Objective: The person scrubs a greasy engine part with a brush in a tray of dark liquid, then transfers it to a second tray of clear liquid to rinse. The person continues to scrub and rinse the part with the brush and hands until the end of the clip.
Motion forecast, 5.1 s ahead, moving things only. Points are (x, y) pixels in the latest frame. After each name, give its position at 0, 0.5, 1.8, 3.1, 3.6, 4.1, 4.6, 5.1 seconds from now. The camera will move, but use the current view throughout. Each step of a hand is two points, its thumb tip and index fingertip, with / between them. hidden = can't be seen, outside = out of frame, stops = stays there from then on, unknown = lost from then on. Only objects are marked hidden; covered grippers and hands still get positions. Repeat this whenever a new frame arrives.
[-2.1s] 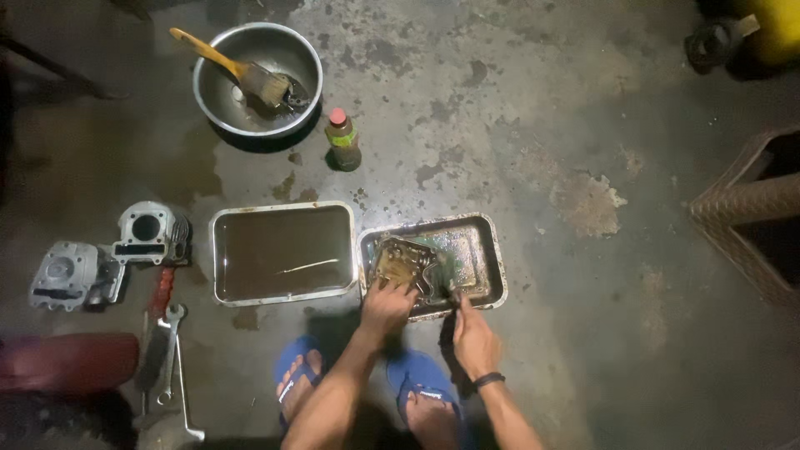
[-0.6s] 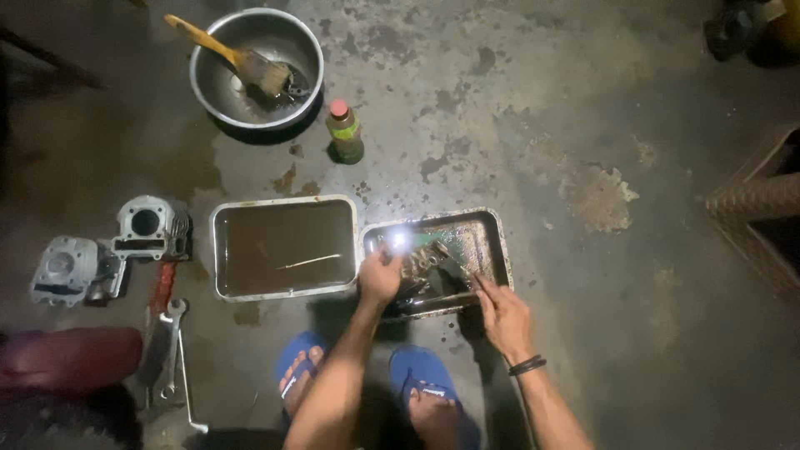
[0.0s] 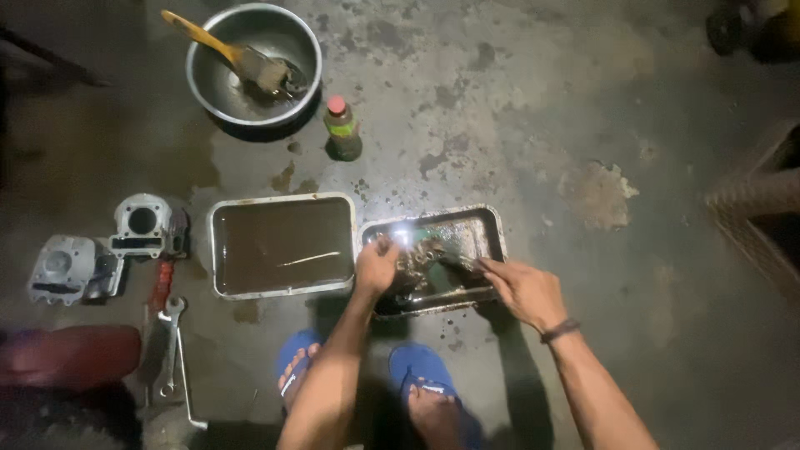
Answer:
small thin scrubbing brush: (464, 260) (466, 260) (472, 256) (463, 280) (460, 278) (492, 279) (472, 277) (469, 272)
left hand: (404, 244)/(399, 252) (405, 242)/(401, 255) (409, 249)/(401, 257) (406, 244)/(397, 251) (446, 275)/(425, 247) (438, 281)/(432, 250) (428, 281)/(430, 250) (425, 284)/(428, 253)
right hand: (487, 273)/(482, 262) (493, 276)/(487, 267) (501, 268)/(496, 259) (478, 303)/(473, 294) (476, 297)/(477, 289) (516, 286)/(519, 283) (494, 289)/(496, 278) (495, 281)/(493, 273)

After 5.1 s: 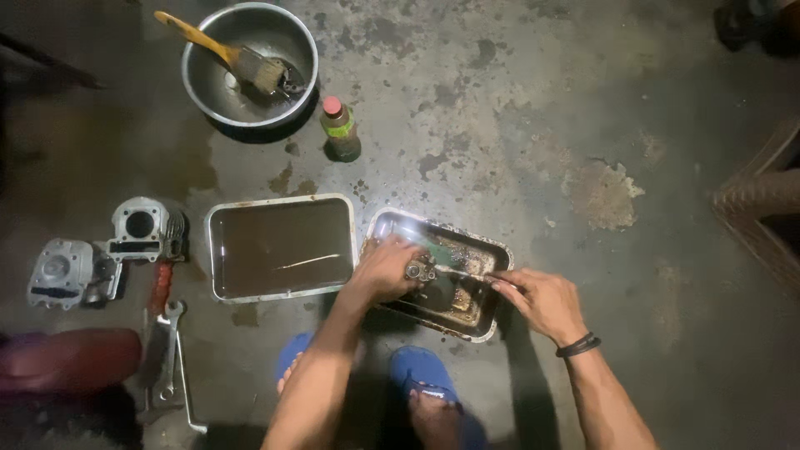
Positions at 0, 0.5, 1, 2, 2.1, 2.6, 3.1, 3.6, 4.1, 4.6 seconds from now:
greasy metal engine part: (414, 267) (413, 266) (412, 268) (420, 270) (420, 271) (419, 263) (415, 248) (412, 245) (401, 244) (390, 247)
small thin scrubbing brush: (470, 275) (472, 276) (478, 271) (449, 268) (452, 270) (466, 279) (470, 272) (445, 275) (457, 297) (478, 291)
left hand: (425, 287)/(428, 256) (422, 285)/(427, 254) (420, 283)/(423, 250) (420, 277)/(419, 240) (419, 279)/(418, 238) (413, 272)/(416, 238) (411, 259)/(394, 227) (409, 256)/(390, 228) (387, 238)/(368, 220) (381, 245)/(358, 237)
right hand: (497, 285)/(495, 276) (499, 283)/(499, 279) (501, 278)/(503, 274) (468, 288)/(468, 279) (471, 292)/(471, 281) (486, 300)/(486, 289) (483, 287)/(484, 278) (460, 295)/(462, 286) (481, 318)/(486, 308) (490, 313)/(497, 299)

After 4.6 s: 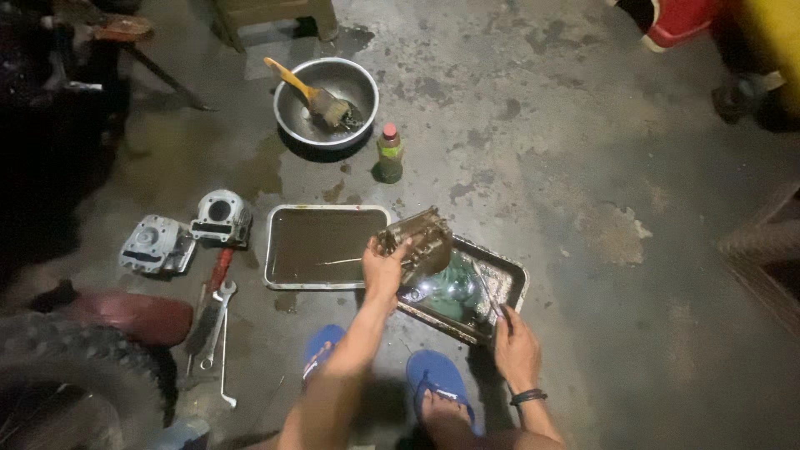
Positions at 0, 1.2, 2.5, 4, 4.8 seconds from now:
greasy metal engine part: (416, 244) (424, 252) (438, 251) (441, 244) (441, 244)
small thin scrubbing brush: (491, 300) (453, 267) (454, 267) (454, 276) (467, 271)
left hand: (409, 238)/(389, 234) (429, 260)/(407, 252) (423, 244)/(417, 241) (418, 238)/(426, 253) (422, 244)/(427, 245)
right hand: (501, 321)/(508, 310) (469, 293)/(470, 280) (468, 297)/(467, 279) (468, 308)/(469, 286) (475, 294)/(477, 272)

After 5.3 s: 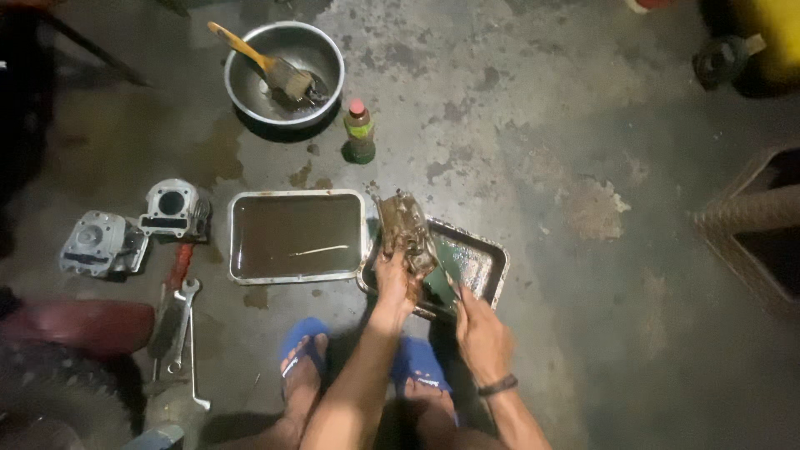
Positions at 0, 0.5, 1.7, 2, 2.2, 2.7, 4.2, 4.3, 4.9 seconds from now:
greasy metal engine part: (405, 231) (403, 230) (434, 253) (423, 237) (424, 231) (415, 229) (430, 270) (428, 268) (435, 255)
small thin scrubbing brush: (448, 275) (449, 280) (450, 278) (469, 276) (463, 275) (450, 276) (463, 303) (464, 309) (447, 284)
left hand: (405, 242)/(396, 234) (402, 238)/(395, 232) (428, 250)/(430, 261) (425, 241)/(428, 244) (420, 242)/(421, 246) (407, 236)/(409, 229) (397, 244)/(407, 250) (396, 244)/(409, 251) (402, 235)/(409, 243)
right hand: (461, 308)/(461, 290) (463, 313)/(462, 293) (474, 298)/(472, 287) (488, 292)/(487, 283) (481, 293)/(479, 283) (480, 303)/(474, 286) (486, 325)/(483, 306) (490, 334)/(487, 315) (473, 303)/(471, 290)

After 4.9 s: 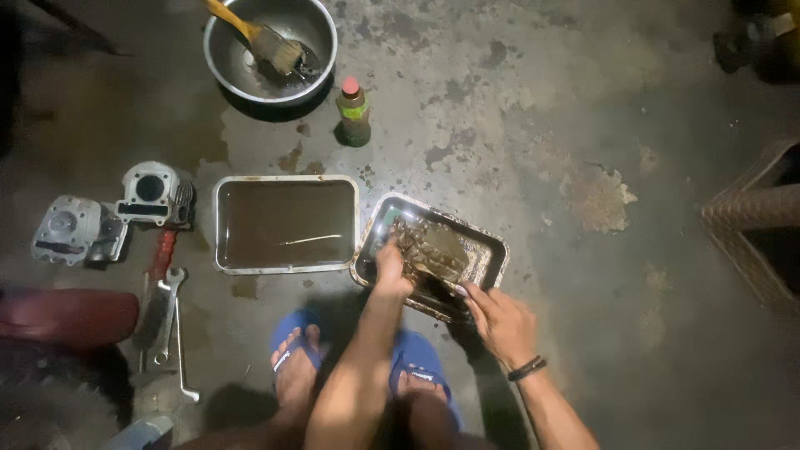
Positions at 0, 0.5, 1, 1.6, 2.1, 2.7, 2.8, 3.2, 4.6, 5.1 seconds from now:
greasy metal engine part: (432, 251) (435, 253) (422, 242) (410, 222) (403, 224) (410, 224) (410, 223) (411, 220) (430, 249) (429, 250)
small thin scrubbing brush: (444, 283) (448, 287) (467, 283) (472, 286) (466, 279) (463, 278) (470, 282) (461, 273) (463, 284) (461, 288)
left hand: (397, 230)/(405, 237) (395, 229)/(410, 236) (414, 239)/(416, 237) (415, 236)/(406, 226) (407, 235)/(384, 235) (413, 234)/(389, 233) (413, 235)/(395, 231) (413, 229)/(399, 222) (414, 244)/(410, 229) (410, 251)/(412, 241)
right hand: (470, 302)/(468, 288) (472, 308)/(471, 292) (488, 310)/(487, 290) (484, 307)/(482, 291) (487, 308)/(487, 291) (480, 308)/(480, 292) (486, 312)/(485, 294) (479, 300)/(476, 282) (481, 311)/(482, 290) (475, 314)/(475, 293)

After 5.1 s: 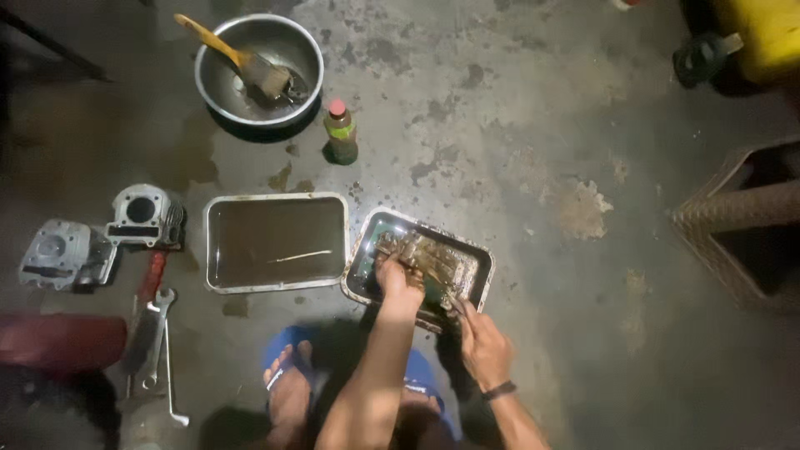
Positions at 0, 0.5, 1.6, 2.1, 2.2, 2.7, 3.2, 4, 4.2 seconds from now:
greasy metal engine part: (416, 259) (413, 252) (417, 255) (411, 249) (414, 249) (406, 259) (414, 269) (402, 271) (404, 277)
small thin scrubbing brush: (449, 295) (461, 291) (442, 290) (464, 297) (454, 297) (467, 296) (453, 301) (469, 303) (440, 303)
left hand: (398, 260)/(400, 251) (396, 255)/(395, 247) (405, 256)/(394, 249) (392, 254)/(398, 246) (387, 256)/(396, 248) (387, 255)/(387, 254) (381, 267)/(389, 266) (391, 267)/(377, 257) (394, 264)/(390, 267)
right hand: (464, 321)/(463, 300) (480, 321)/(480, 303) (455, 317)/(457, 297) (475, 324)/(478, 305) (464, 322)/(467, 303) (482, 322)/(484, 311) (465, 317)/(468, 308) (483, 324)/(483, 309) (456, 323)/(455, 309)

